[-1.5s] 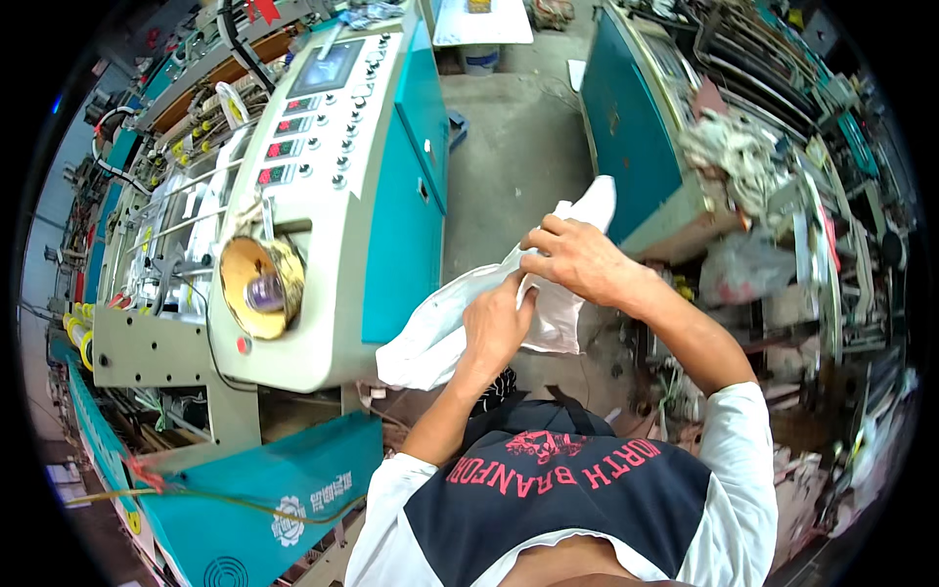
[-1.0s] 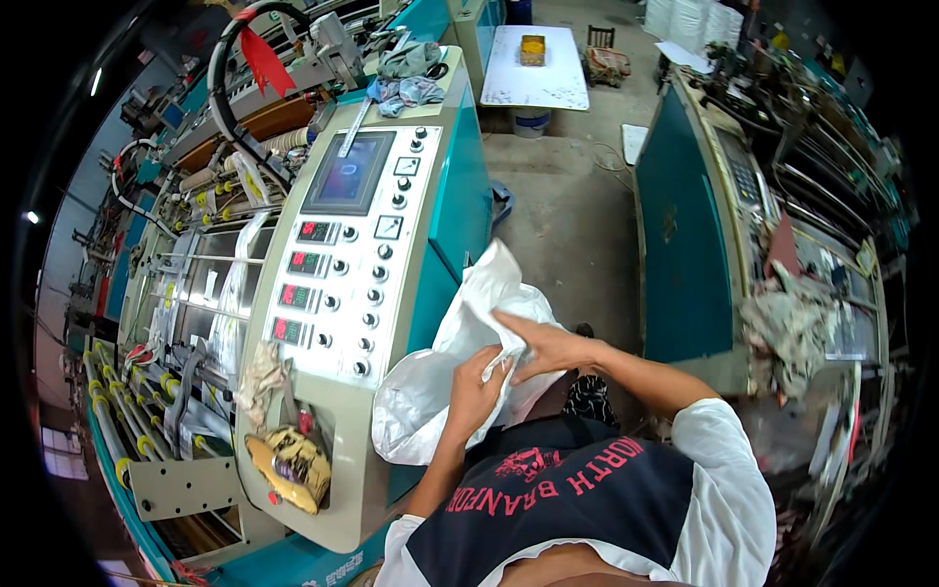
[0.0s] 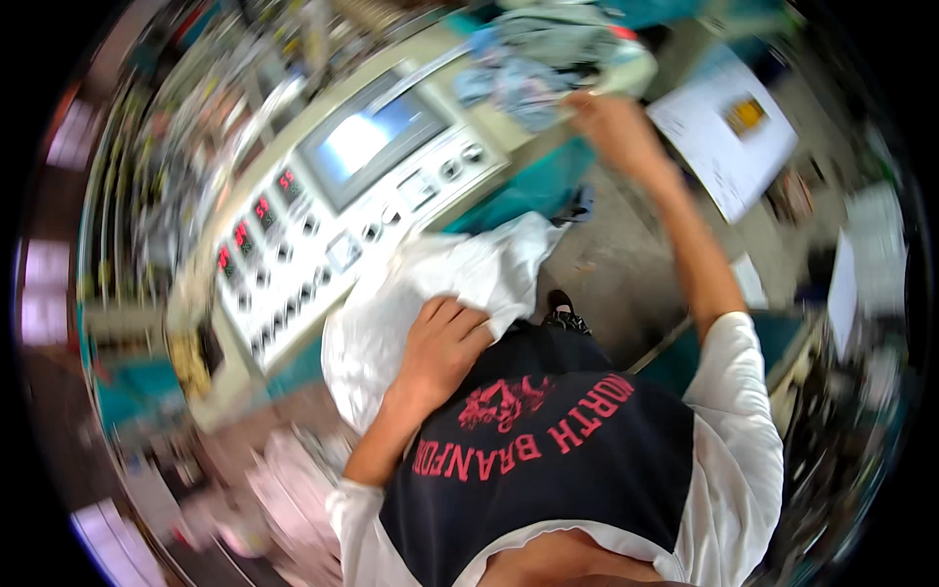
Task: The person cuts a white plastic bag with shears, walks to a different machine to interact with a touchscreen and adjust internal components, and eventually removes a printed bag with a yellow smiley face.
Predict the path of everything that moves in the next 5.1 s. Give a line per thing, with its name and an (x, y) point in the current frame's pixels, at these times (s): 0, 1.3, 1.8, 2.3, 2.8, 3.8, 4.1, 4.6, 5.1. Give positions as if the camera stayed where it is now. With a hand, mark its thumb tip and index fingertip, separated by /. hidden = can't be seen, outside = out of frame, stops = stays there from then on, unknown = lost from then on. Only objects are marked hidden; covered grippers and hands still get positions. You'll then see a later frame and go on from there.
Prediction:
white woven sack with red and green print: (425, 293) (514, 285) (508, 295) (547, 260) (544, 247) (544, 304) (551, 306) stops
large black-handled shears: hidden (587, 1) (630, 180) (606, 233) (617, 225) (637, 193) (630, 219) (632, 275) (644, 242)
left hand: (482, 340)/(489, 333) (503, 310)/(502, 304) (464, 303)/(450, 303) (522, 230)/(509, 222) (534, 243)/(524, 237) (610, 385)/(609, 380) (638, 373)/(615, 385) (537, 299)/(533, 312) (546, 330)/(544, 315)
right hand: (581, 120)/(573, 106) outside (639, 213)/(590, 173) (628, 271)/(613, 215) (643, 253)/(626, 201) (664, 213)/(636, 170) (660, 234)/(633, 200) (659, 274)/(638, 252) (675, 257)/(647, 216)

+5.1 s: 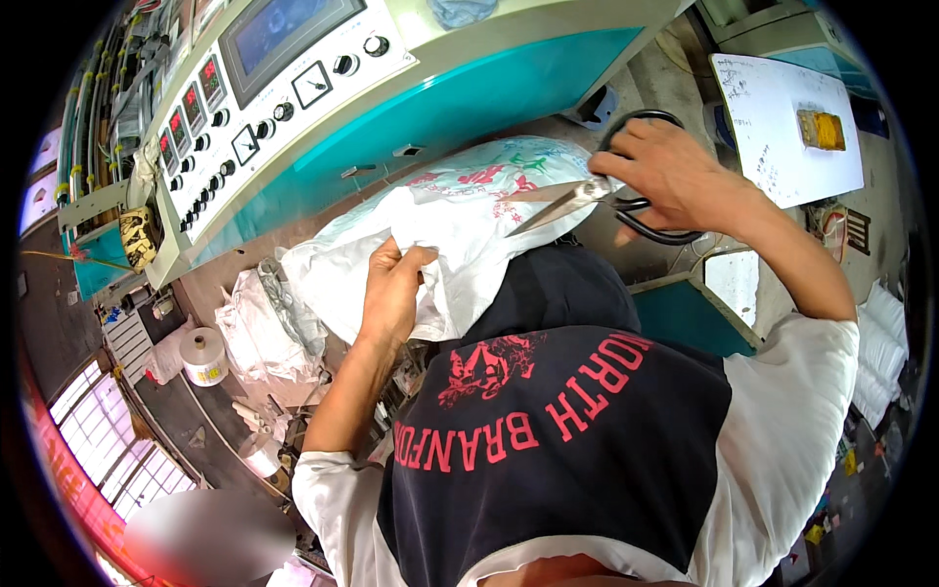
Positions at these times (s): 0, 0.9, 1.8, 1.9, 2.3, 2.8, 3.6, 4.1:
white woven sack with red and green print: (448, 227) (439, 229) (440, 249) (435, 262) (433, 272) (438, 272) (368, 301) (393, 276)
large black-handled shears: (591, 192) (573, 195) (475, 279) (475, 290) (491, 171) (433, 171) (368, 207) (315, 225)
left hand: (429, 256)/(435, 238) (433, 230)/(443, 220) (354, 313)/(400, 298) (388, 312)/(410, 298) (407, 292)/(396, 279) (419, 289)/(410, 267) (458, 247)/(453, 242) (328, 295)/(324, 293)
right hand: (628, 227)/(606, 162) (606, 234)/(595, 171) (497, 318)/(469, 269) (499, 329)/(470, 282) (533, 187)/(485, 147) (453, 145)/(433, 134) (383, 241)/(346, 192) (333, 235)/(304, 212)

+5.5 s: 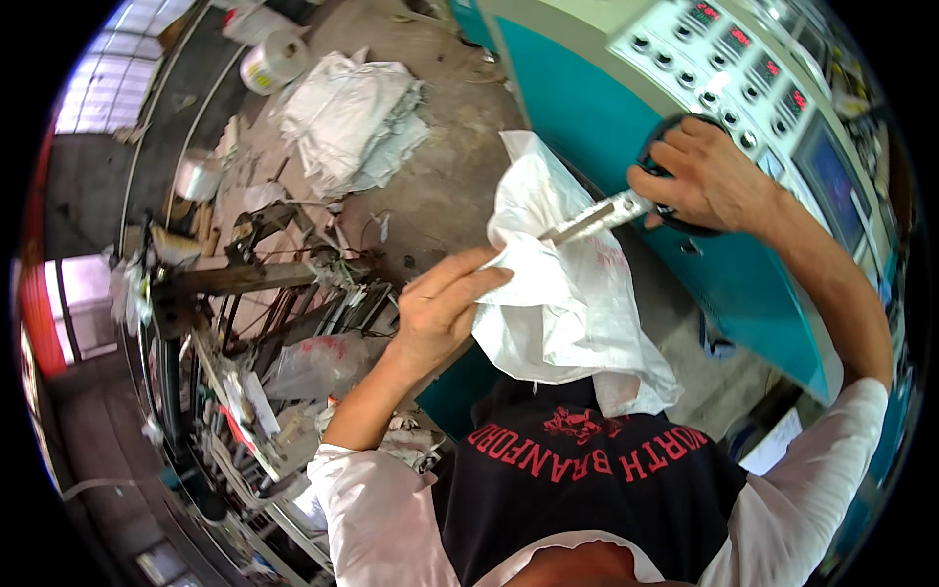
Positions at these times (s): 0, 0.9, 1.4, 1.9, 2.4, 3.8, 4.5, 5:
white woven sack with red and green print: (565, 293) (546, 266) (365, 162) (324, 175) (379, 186) (322, 125) (305, 116) (331, 72)
large black-handled shears: (628, 205) (675, 259) (432, 179) (371, 122) (397, 135) (377, 33) (338, 78) (321, 106)
white woven sack with faint print: hidden (391, 152) (391, 152) (391, 152) (386, 155) (370, 66) (329, 99) (299, 123)
left hand: (469, 283)/(502, 272) (427, 255)/(439, 239) (313, 217)/(321, 214) (283, 242)/(284, 246) (388, 211)/(387, 213) (371, 92)/(369, 101) (350, 99)/(362, 100) (281, 107)/(268, 138)
right hand: (655, 207)/(651, 180) (655, 297)/(662, 248) (429, 202)/(430, 182) (357, 128)/(367, 127) (385, 137)/(397, 140) (375, 42)/(373, 40) (343, 78)/(331, 80) (330, 98)/(320, 105)

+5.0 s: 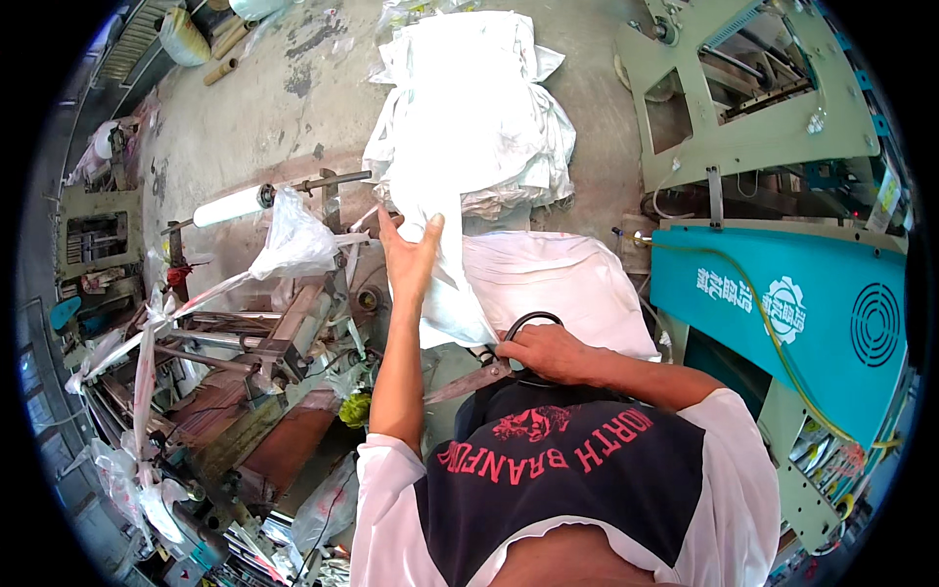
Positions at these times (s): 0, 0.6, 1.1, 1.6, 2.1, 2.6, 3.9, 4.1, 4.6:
white woven sack with red and green print: (558, 291) (481, 354) (483, 340) (488, 361) (495, 377) (496, 377) (548, 366) (547, 366) (555, 373)
large black-handled shears: (502, 349) (544, 299) (539, 250) (492, 265) (578, 378) (587, 355) (470, 252) (468, 231) (417, 204)
white woven sack with faint print: (448, 271) (386, 280) (440, 244) (413, 279) (445, 291) (445, 298) (440, 327) stops
left hand: (448, 221)/(382, 208) (403, 295)/(405, 292) (463, 331)/(455, 307) (420, 333)/(406, 316) (439, 358)/(439, 344) (440, 365)/(438, 346) (463, 428)/(467, 407) (466, 436)/(470, 418) (485, 466)/(487, 455)
right hand: (521, 359)/(503, 350) (525, 341)/(529, 299) (511, 253)/(519, 212) (507, 298)/(496, 255) (590, 356)/(575, 408) (595, 327)/(593, 392) (502, 282)/(464, 239) (492, 242)/(470, 228) (436, 199)/(422, 197)

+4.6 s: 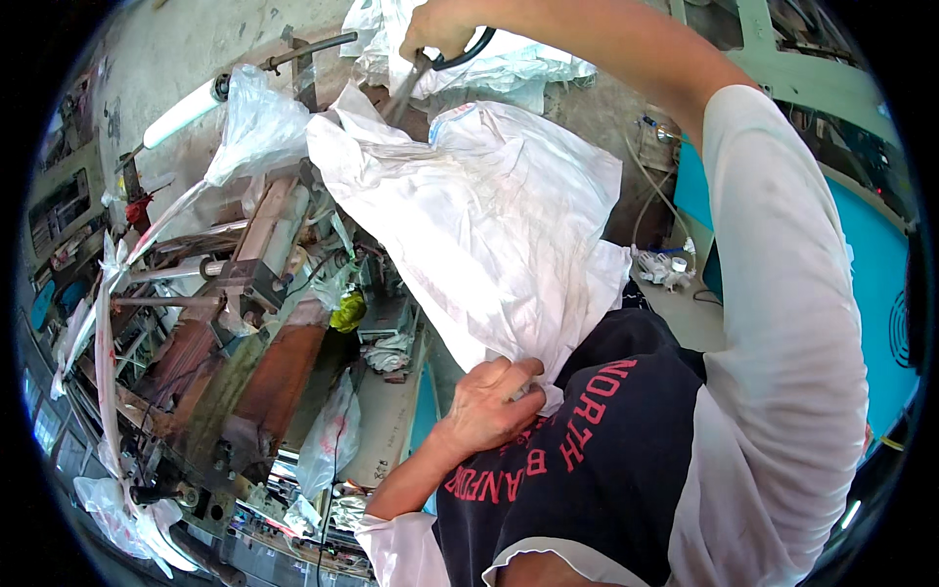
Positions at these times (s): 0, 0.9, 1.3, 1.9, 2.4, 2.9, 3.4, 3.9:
white woven sack with red and green print: (594, 279) (469, 303) (509, 287) (573, 271) (590, 264) (574, 263) (592, 284) (452, 199)
large black-handled shears: (423, 63) outside (727, 21) (668, 158) (662, 165) (716, 150) (596, 3) (681, 86)
white woven sack with faint print: (469, 220) (478, 78) (598, 110) (533, 126) (557, 104) (557, 116) (544, 146) (576, 216)
left hand: (528, 406)/(533, 396) (415, 336)/(409, 306) (522, 247)/(492, 186) (490, 188)/(477, 173) (538, 168)/(525, 163) (491, 162)/(492, 162) (477, 268)/(482, 225) (482, 344)/(504, 315)
right hand: (450, 56)/(429, 55) outside (702, 72)/outside (680, 200)/(681, 129) (676, 200)/(690, 147) (714, 189)/(722, 136) (606, 63)/(577, 19) (706, 92)/(684, 63)

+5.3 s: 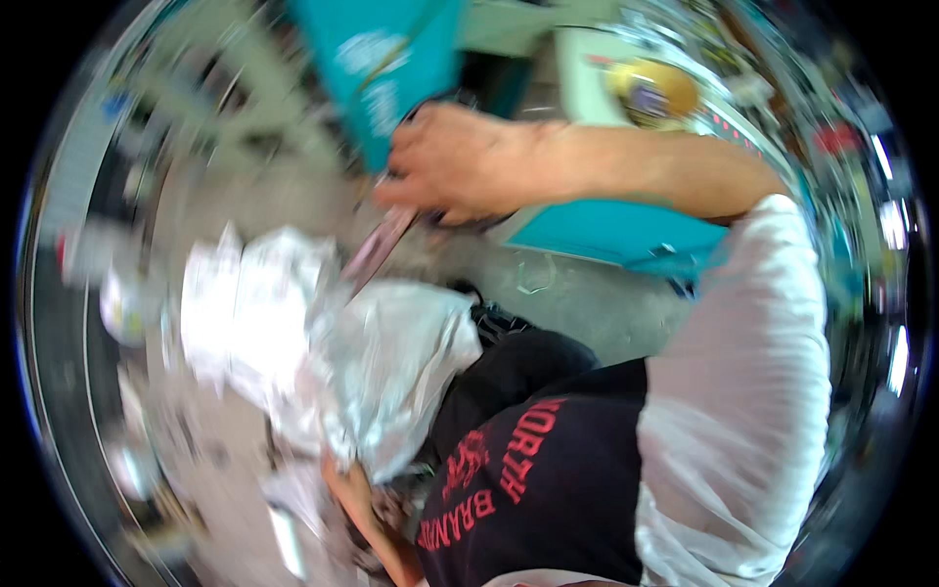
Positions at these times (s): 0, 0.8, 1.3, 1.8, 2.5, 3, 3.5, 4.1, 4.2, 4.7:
white woven sack with red and green print: (403, 389) (419, 336) (441, 326) (459, 364) (375, 412) (251, 425) (125, 382) (41, 316) (36, 302) (43, 221)
large black-handled shears: (403, 216) (792, 273) (814, 241) (803, 232) hidden hidden hidden hidden hidden hidden
white woven sack with faint print: (396, 345) hidden hidden hidden (346, 377) (201, 424) (107, 378) (37, 313) (34, 297) (45, 213)
left hand: (350, 452)/(341, 438) (336, 364)/(330, 374) (383, 349)/(372, 366) (400, 384)/(386, 401) (227, 488)/(230, 483) unknown
right hand: (445, 216)/(408, 190) (788, 264)/(787, 272) (818, 236)/(818, 246) (796, 234)/(799, 238) (586, 192)/(566, 186) (263, 151)/(259, 158) (152, 186)/(153, 192) (113, 201)/(114, 204) (105, 204)/(107, 207) (124, 117)/(129, 112)

